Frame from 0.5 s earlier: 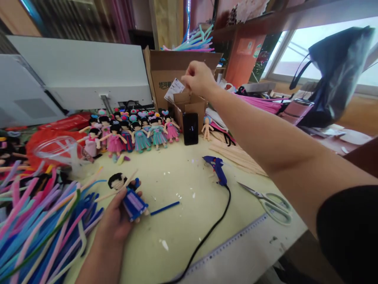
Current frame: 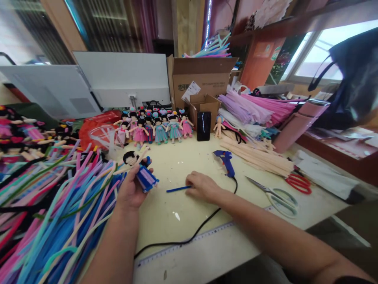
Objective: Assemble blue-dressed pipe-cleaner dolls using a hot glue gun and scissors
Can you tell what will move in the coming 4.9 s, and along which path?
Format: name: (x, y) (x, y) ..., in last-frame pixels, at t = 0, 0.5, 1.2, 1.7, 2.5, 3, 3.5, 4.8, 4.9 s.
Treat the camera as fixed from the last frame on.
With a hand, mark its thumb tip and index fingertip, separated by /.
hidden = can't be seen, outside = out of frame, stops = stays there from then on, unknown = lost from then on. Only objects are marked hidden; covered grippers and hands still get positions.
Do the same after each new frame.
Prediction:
blue-dressed pipe-cleaner doll: (142, 173) (142, 173) (141, 173) (141, 174) (145, 175) (150, 179) hidden (175, 169) (177, 169)
short blue pipe-cleaner piece: (178, 189) (161, 200) stops
small blue pipe-cleaner bow: (146, 162) (146, 161) (146, 163) (146, 163) (149, 163) (154, 167) hidden (194, 171) (195, 171)
left hand: (140, 166)/(144, 161) (141, 165)/(144, 161) (141, 165)/(143, 161) (141, 166)/(145, 162) (144, 167)/(148, 163) (150, 170)/(153, 166) unknown
right hand: (187, 191)/(186, 188) (192, 177)/(188, 179) (164, 205)/(161, 207) (203, 186)/(202, 186) (202, 172)/(202, 166) (201, 90)/(199, 91) (200, 104)/(200, 101) (195, 169)/(195, 171) (195, 170)/(196, 171)

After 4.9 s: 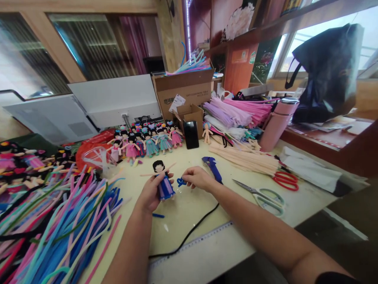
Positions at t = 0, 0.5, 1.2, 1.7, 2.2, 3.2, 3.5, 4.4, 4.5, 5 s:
blue-dressed pipe-cleaner doll: (164, 181) (174, 191) (172, 191) (168, 189) (162, 188) (171, 185) (171, 187) (174, 185) stops
blue hot glue gun: (211, 165) (211, 165) (211, 165) (211, 165) (211, 165) (211, 163) (203, 156) (199, 163) stops
left hand: (167, 174)/(168, 172) (180, 181)/(180, 180) (181, 182)/(179, 180) (175, 179)/(173, 181) (166, 177)/(166, 180) (172, 175)/(173, 175) (173, 183)/(172, 179) (180, 186)/(180, 180) stops
right hand: (182, 180)/(183, 181) (182, 177)/(181, 178) (180, 180)/(176, 181) (181, 179)/(184, 181) (189, 179)/(187, 182) (210, 171)/(213, 168) (202, 162)/(202, 164) (198, 169)/(200, 176) stops

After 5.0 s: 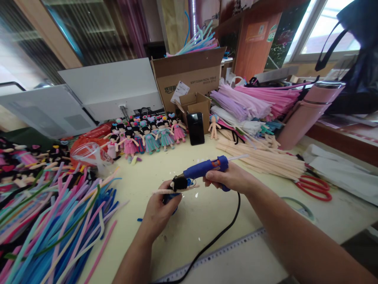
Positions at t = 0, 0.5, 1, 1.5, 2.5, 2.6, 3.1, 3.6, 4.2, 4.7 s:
left hand: (182, 194)/(183, 185) (180, 194)/(182, 185) (180, 194)/(180, 185) (180, 193)/(179, 184) (178, 192)/(175, 184) stops

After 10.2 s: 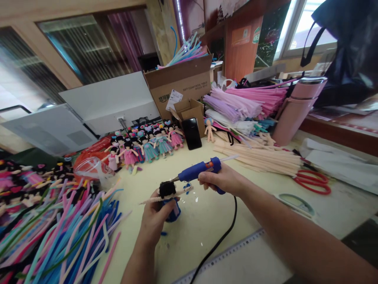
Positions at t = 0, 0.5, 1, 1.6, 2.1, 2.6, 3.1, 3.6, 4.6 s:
blue-dressed pipe-cleaner doll: (169, 201) (173, 204) (172, 204) (172, 204) (171, 204) (170, 203) (151, 197) (155, 198) (153, 200)
blue hot glue gun: (200, 170) (199, 170) (199, 170) (200, 171) (199, 171) (199, 172) (210, 159) (232, 168) (204, 180)
left hand: (175, 198)/(173, 189) (176, 200)/(174, 190) (176, 200)/(175, 190) (175, 200)/(173, 189) (175, 200)/(174, 192) (173, 198)/(171, 190) (152, 191)/(150, 186) (156, 192)/(154, 188) (155, 193)/(152, 188)
right hand: (196, 176)/(202, 184) (195, 177)/(200, 184) (195, 177)/(201, 184) (195, 178)/(201, 184) (194, 179)/(200, 184) (195, 181)/(199, 184) (207, 165)/(208, 171) (227, 173)/(229, 177) (201, 187)/(204, 183)

